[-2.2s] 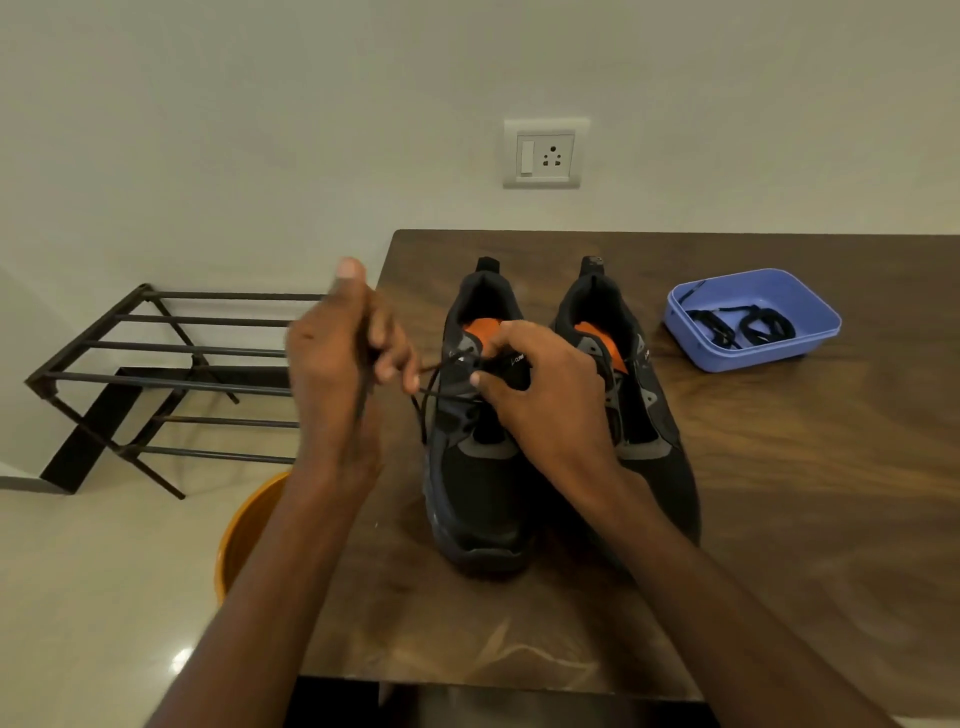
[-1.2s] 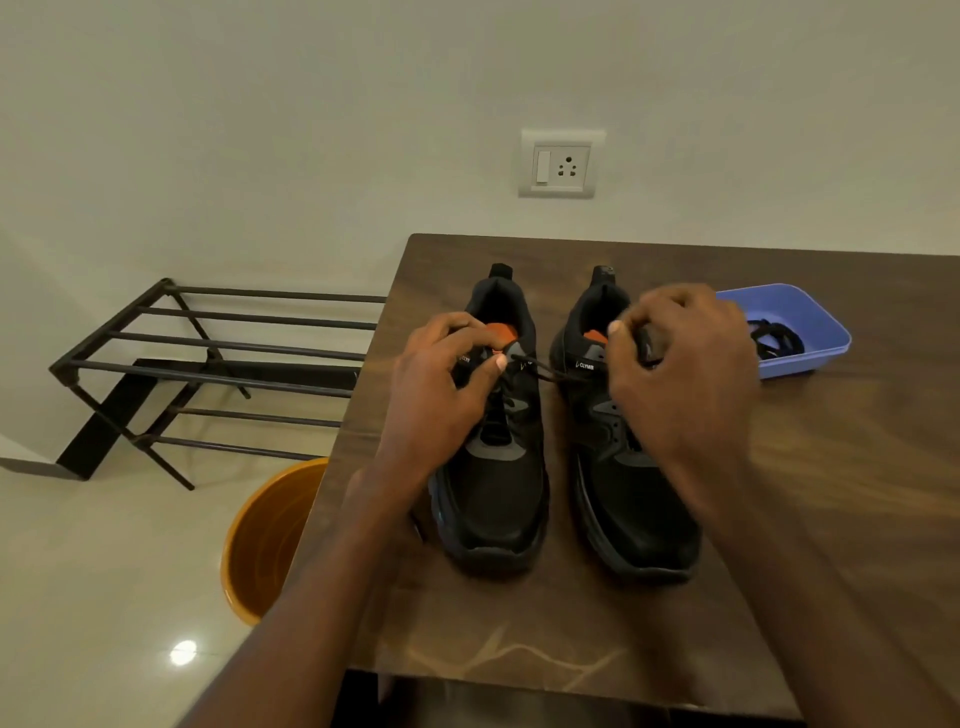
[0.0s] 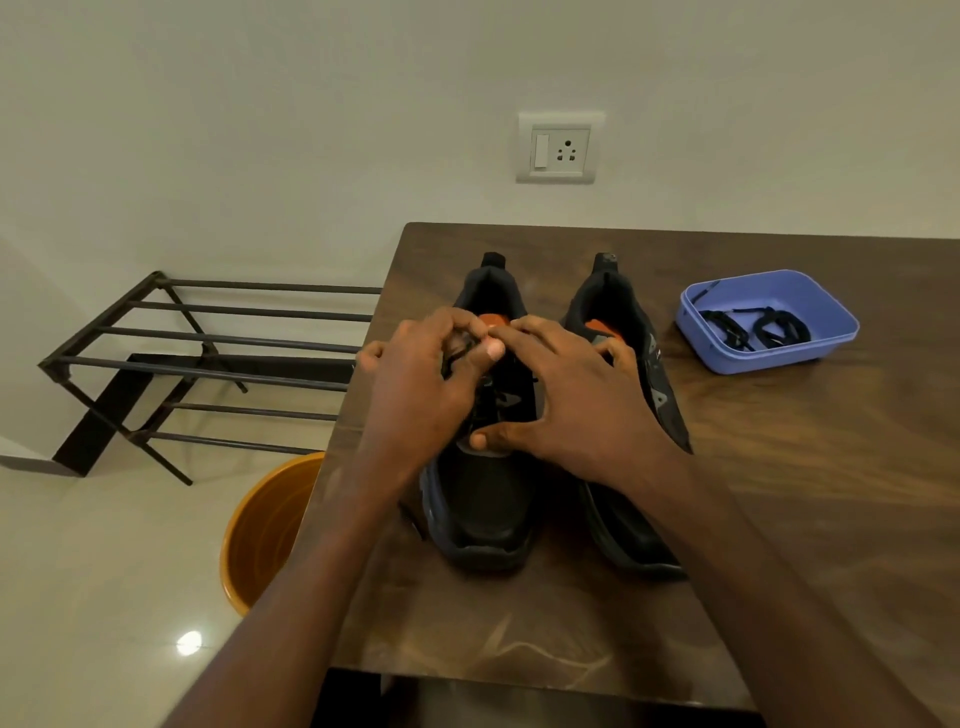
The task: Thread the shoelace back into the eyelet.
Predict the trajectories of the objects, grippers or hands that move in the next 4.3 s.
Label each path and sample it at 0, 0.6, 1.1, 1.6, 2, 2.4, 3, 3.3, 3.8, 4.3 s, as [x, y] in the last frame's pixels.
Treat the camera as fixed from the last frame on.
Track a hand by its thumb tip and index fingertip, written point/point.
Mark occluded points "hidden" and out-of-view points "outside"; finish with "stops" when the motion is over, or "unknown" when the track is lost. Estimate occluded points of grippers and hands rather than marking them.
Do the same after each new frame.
black shoelace: [485, 375] [480, 370] [476, 359] [455, 337] [483, 370] [453, 365] [429, 340] [469, 377] [480, 368] [488, 369]
left hand: [491, 343]/[483, 333] [451, 313]/[461, 319] [451, 311]/[457, 310] [396, 262]/[414, 262] [471, 335]/[481, 331] [412, 279]/[431, 287] [370, 276]/[408, 284] [459, 316]/[453, 368] [490, 392]/[481, 326] [504, 383]/[476, 317]
right hand: [469, 429]/[493, 312] [469, 433]/[495, 323] [470, 431]/[498, 313] [468, 434]/[496, 314] [466, 430]/[497, 314] [468, 430]/[496, 314] [469, 428]/[499, 314] [468, 428]/[498, 313] [495, 364]/[485, 323] [491, 346]/[485, 336]

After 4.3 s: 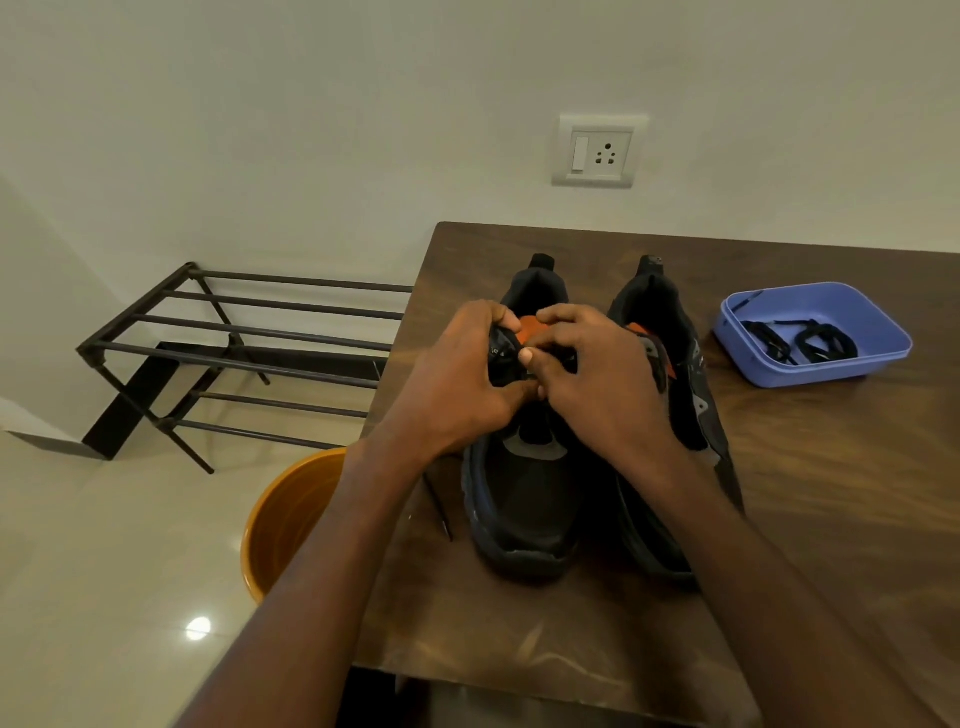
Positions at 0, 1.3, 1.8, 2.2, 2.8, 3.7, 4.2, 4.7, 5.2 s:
black sneaker with orange tongue: [528, 431] [537, 429] [537, 429] [541, 421] [538, 417] stops
black shoelace: [526, 372] [543, 352] [574, 341] [578, 360] [538, 372] [541, 372] [538, 372] [522, 343] [540, 371]
left hand: [543, 387]/[516, 319] [554, 388]/[523, 318] [556, 390]/[525, 322] [554, 375]/[545, 341] [517, 329]/[530, 332] [530, 336]/[534, 338] [535, 343]/[538, 327] [443, 267]/[471, 271] [526, 349]/[547, 345]
right hand: [531, 349]/[525, 339] [574, 323]/[561, 284] [632, 304]/[622, 313] [625, 316]/[649, 393] [524, 429]/[545, 311] [522, 419]/[559, 304] stops

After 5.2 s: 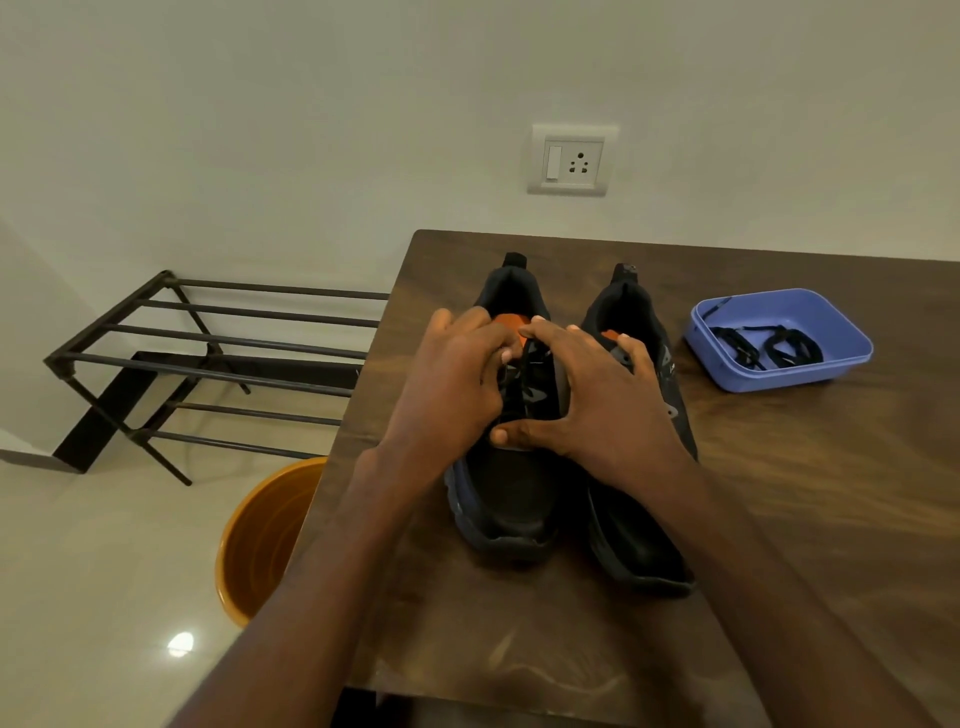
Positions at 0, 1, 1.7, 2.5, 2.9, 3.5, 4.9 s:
left hand: [495, 357]/[516, 353] [520, 429]/[512, 321] [517, 431]/[500, 324] [517, 428]/[500, 320] [516, 427]/[497, 319] [513, 424]/[497, 322] [518, 429]/[498, 322]
right hand: [489, 428]/[522, 315] [514, 366]/[509, 349] [560, 339]/[556, 331] [517, 366]/[501, 346] [528, 368]/[513, 319] [510, 366]/[500, 347] [582, 333]/[575, 329]

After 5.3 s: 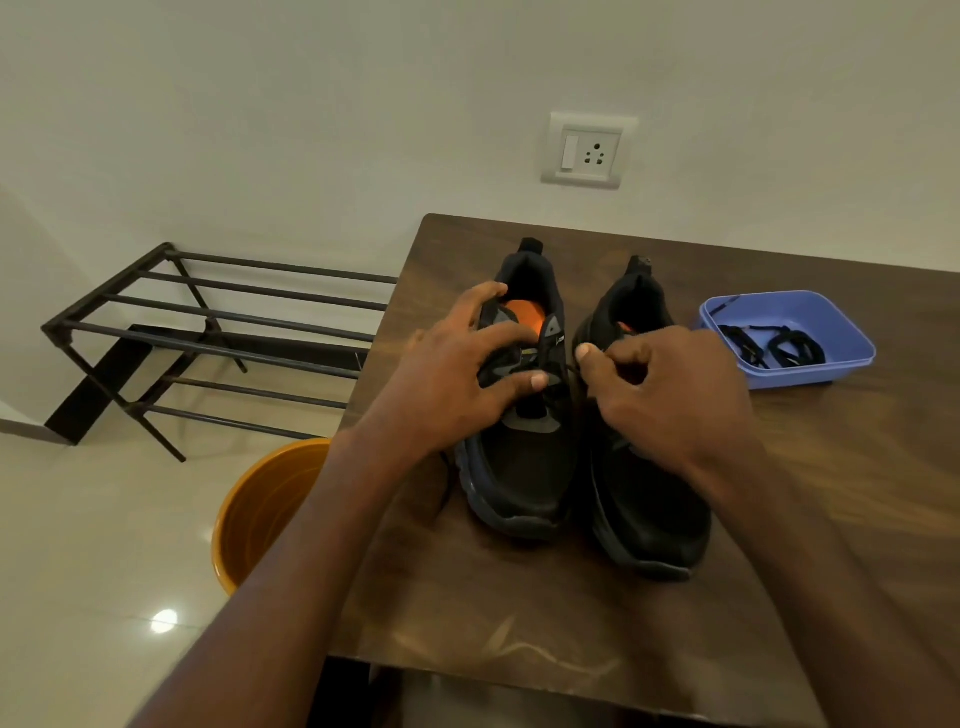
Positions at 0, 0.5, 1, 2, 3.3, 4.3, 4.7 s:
black shoelace: [557, 371] [534, 380] [535, 379] [528, 374] [519, 374] [526, 368] [522, 366]
left hand: [539, 382]/[537, 331] [531, 355]/[529, 354] [536, 354]/[538, 339] [497, 288]/[506, 290] [493, 289]/[509, 304] [512, 351]/[536, 338] [493, 346]/[518, 340]
right hand: [584, 347]/[595, 393] [520, 419]/[533, 308] [521, 421]/[546, 310] [515, 420]/[547, 309] [517, 418]/[544, 310] [514, 413]/[541, 306] [512, 413]/[537, 303]

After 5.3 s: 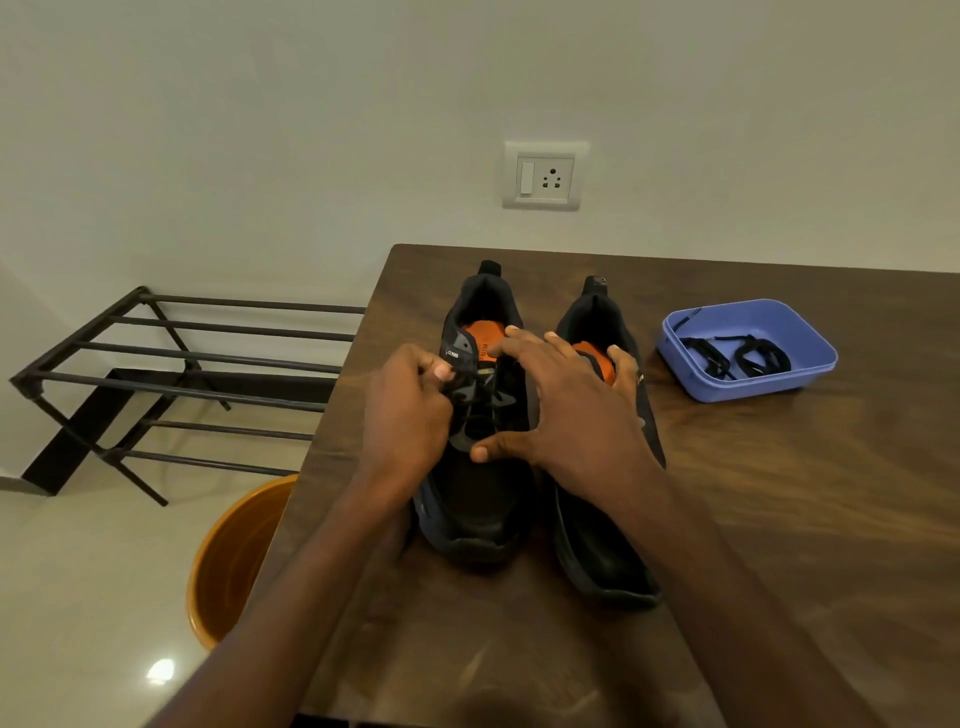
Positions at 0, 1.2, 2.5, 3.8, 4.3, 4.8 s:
black shoelace: [477, 398] [478, 405] [472, 398] [489, 395] [492, 385] [508, 387]
left hand: [433, 372]/[445, 371] [482, 439]/[482, 334] [482, 436]/[474, 330] [489, 440]/[483, 334] [489, 435]/[477, 358] [492, 408]/[494, 389]
right hand: [466, 444]/[492, 335] [500, 380]/[504, 378] [477, 395]/[469, 373] [531, 366]/[519, 358] [525, 359]/[526, 359] [537, 360]/[541, 397]

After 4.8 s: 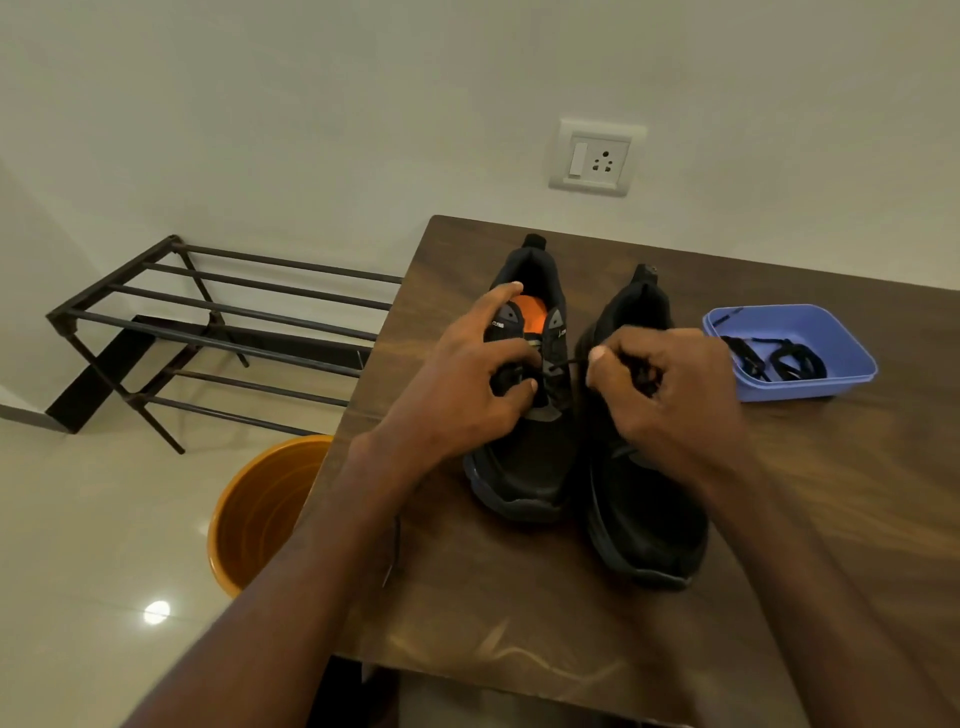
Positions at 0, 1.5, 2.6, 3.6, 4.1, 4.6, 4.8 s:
black shoelace: [562, 366] [530, 368] [529, 380] [496, 351] [529, 380] [512, 374] [515, 376]
left hand: [537, 386]/[540, 367] [508, 312]/[517, 325] [516, 363]/[527, 352] [477, 294]/[504, 308] [528, 360]/[537, 337] [501, 341]/[509, 334] [497, 331]/[501, 316]
right hand: [597, 341]/[594, 378] [515, 422]/[546, 313] [512, 419]/[544, 313] [512, 418]/[543, 312] [509, 414]/[540, 312] [520, 388]/[524, 360] [527, 367]/[524, 357]

